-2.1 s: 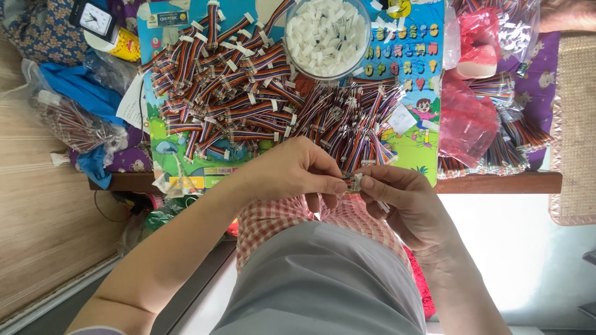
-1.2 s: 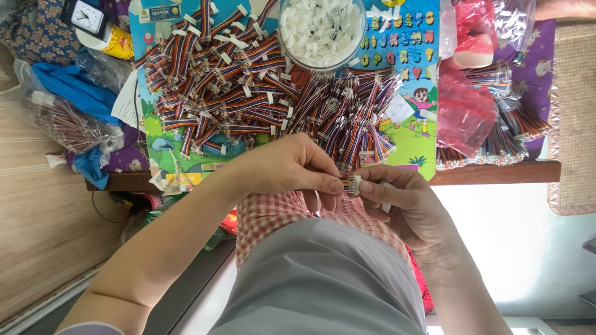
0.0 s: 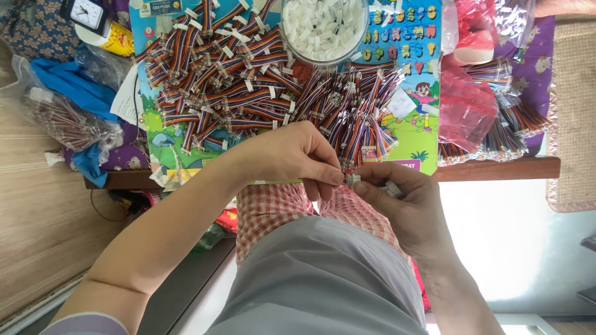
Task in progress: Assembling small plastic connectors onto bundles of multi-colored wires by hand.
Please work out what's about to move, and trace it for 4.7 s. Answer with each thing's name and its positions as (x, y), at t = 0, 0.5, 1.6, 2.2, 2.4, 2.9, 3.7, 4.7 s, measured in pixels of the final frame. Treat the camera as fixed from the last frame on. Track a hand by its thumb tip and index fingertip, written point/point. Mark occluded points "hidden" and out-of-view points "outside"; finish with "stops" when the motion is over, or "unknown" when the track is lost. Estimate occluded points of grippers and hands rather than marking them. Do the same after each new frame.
multi-colored ribbon wire: hidden hidden hidden hidden hidden (366, 134) (361, 139) (330, 169)
handful of white connectors: (392, 189) (391, 185) (384, 185) hidden hidden hidden hidden (386, 170)
left hand: (339, 180)/(347, 183) (340, 180)/(346, 186) (335, 165)/(329, 183) (287, 88)/(278, 72) (331, 153)/(327, 155) (369, 151)/(375, 148) (368, 147)/(376, 145) (350, 156)/(357, 159)
right hand: (349, 188)/(355, 175) (352, 183)/(357, 172) (349, 179)/(354, 171) (347, 156)/(356, 157) (343, 160)/(358, 162) (352, 166)/(348, 166) (358, 174)/(356, 175) (387, 152)/(368, 129)

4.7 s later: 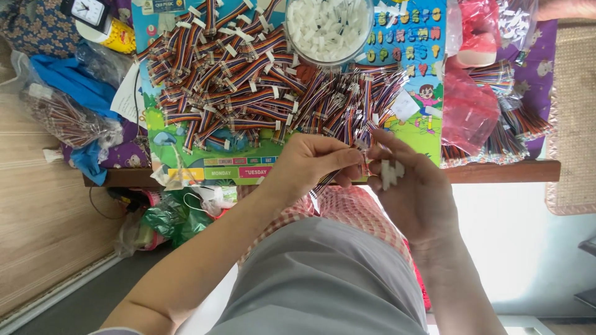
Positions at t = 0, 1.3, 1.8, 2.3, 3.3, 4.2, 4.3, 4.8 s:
multi-colored ribbon wire: (335, 171) (321, 187) (319, 185) (338, 181) (340, 173) (343, 164) (342, 169) (309, 142)
white plastic connector: hidden (364, 180) (365, 179) (364, 179) (355, 174) (363, 166) (360, 171) (330, 142)
handful of white connectors: (391, 173) (382, 198) (384, 200) (388, 201) (385, 184) (394, 177) (392, 182) hidden
left hand: (356, 159)/(362, 161) (350, 187)/(350, 193) (351, 186)/(352, 192) (350, 189)/(355, 189) (346, 177)/(351, 183) (353, 166)/(360, 175) (346, 170)/(349, 177) (314, 148)/(323, 155)
right hand: (393, 155)/(373, 132) (372, 187)/(364, 174) (373, 187)/(363, 173) (370, 184)/(363, 174) (348, 183)/(355, 169) (361, 174)/(366, 164) (355, 176)/(361, 164) (351, 172)/(347, 168)

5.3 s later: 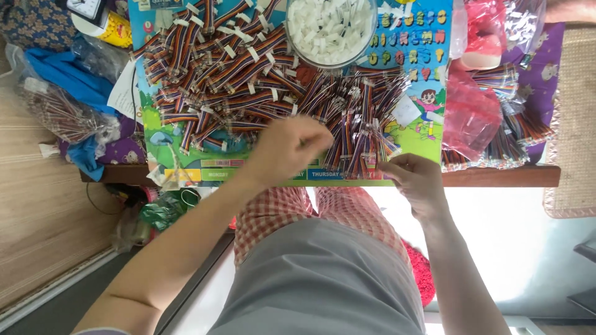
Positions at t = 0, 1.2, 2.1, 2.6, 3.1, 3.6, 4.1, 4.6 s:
multi-colored ribbon wire: hidden (362, 194) (349, 183) (347, 186) (328, 192) (330, 190) (346, 185) (346, 181)
white plastic connector: hidden hidden (373, 176) (371, 181) (371, 186) (372, 186) (366, 185) (361, 184)
left hand: (329, 143)/(331, 149) (384, 182)/(390, 187) (364, 182)/(373, 188) (362, 190)/(368, 199) (359, 197)/(362, 202) (359, 194)/(360, 200) (354, 194)/(362, 194) (349, 188)/(356, 195)
right hand: (379, 165)/(385, 168) (393, 159)/(375, 158) (385, 174)/(373, 157) (380, 185)/(369, 176) (382, 191)/(370, 179) (383, 193)/(373, 178) (376, 192)/(369, 179) (359, 193)/(365, 182)

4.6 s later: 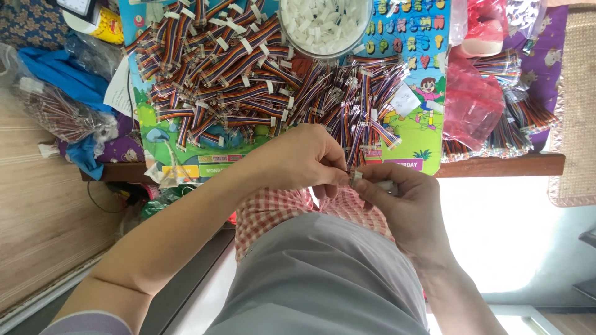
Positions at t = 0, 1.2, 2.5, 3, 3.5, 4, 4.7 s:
multi-colored ribbon wire: (341, 173) (337, 170) (279, 72) stops
multi-colored ribbon wire: hidden hidden (361, 140) (362, 145) (348, 176) (338, 184) (337, 185)
left hand: (344, 180)/(351, 187) (338, 171)/(338, 180) (362, 160)/(365, 158) (373, 150)/(378, 150) (369, 165)/(377, 169) (366, 172)/(372, 172) (356, 188)/(360, 197)
right hand: (356, 185)/(361, 173) (350, 179)/(354, 168) (400, 153)/(396, 154) (359, 177)/(361, 179) (394, 145)/(375, 153) (368, 145)/(363, 146) (369, 182)/(355, 154)

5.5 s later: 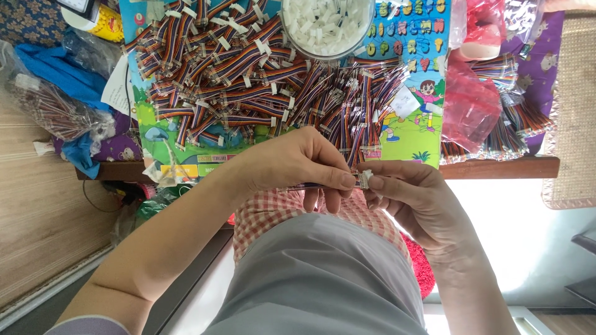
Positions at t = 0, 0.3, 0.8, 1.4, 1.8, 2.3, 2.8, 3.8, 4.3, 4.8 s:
multi-colored ribbon wire: (322, 186) (336, 182) (340, 177) (330, 179) (324, 181) (274, 106) (233, 44) stops
white plastic connector: (367, 178) (365, 178) (361, 176) (353, 176) (341, 183) (303, 119) (260, 47) stops
multi-colored ribbon wire: hidden hidden hidden hidden hidden hidden (349, 142) (347, 148) (336, 200) (334, 179)
left hand: (355, 184)/(352, 198) (356, 186)/(347, 199) (351, 184)/(357, 190) (341, 182)/(343, 197) (331, 177)/(335, 188) (295, 86)/(290, 52) (341, 152)/(341, 155) (359, 146)/(368, 149) (362, 185)/(371, 186) (347, 174)/(354, 177)
right hand: (374, 186)/(364, 168) (374, 185)/(362, 167) (363, 180)/(365, 165) (353, 181)/(356, 170) (340, 187)/(342, 177) (343, 164)/(366, 159) (351, 158)/(362, 159) (345, 182)/(338, 188) (362, 154)/(352, 164) (367, 175)/(361, 145)

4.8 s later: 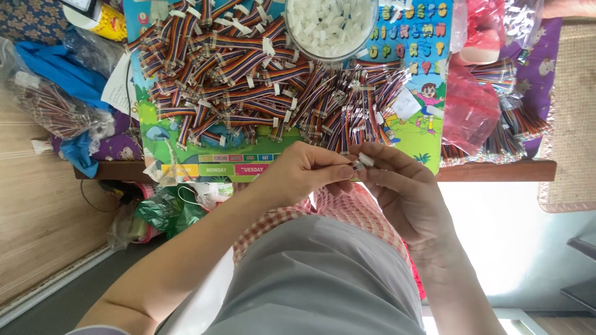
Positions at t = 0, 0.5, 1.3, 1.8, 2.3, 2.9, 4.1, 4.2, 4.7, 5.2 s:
multi-colored ribbon wire: (337, 179) (338, 186) (325, 191) (336, 188) (335, 184) (336, 177) (329, 165) (328, 166) (305, 117) (285, 72)
white plastic connector: (365, 161) (360, 181) (363, 187) (361, 188) (357, 187) (356, 176) (346, 170) (345, 169) (329, 121) (310, 65)
left hand: (351, 174)/(358, 178) (352, 189)/(359, 192) (347, 196)/(347, 202) (347, 193)/(351, 196) (345, 192)/(352, 194) (347, 186)/(348, 197) (336, 171)/(330, 173) (334, 169)/(330, 176) (311, 103)/(308, 69) (348, 133)/(355, 126)
right hand: (370, 175)/(364, 146) (363, 188)/(357, 170) (373, 195)/(364, 180) (372, 196)/(362, 183) (366, 192)/(360, 180) (355, 186)/(359, 173) (346, 176)/(349, 168) (345, 174)/(347, 167) (367, 140)/(382, 145) (394, 141)/(380, 159)

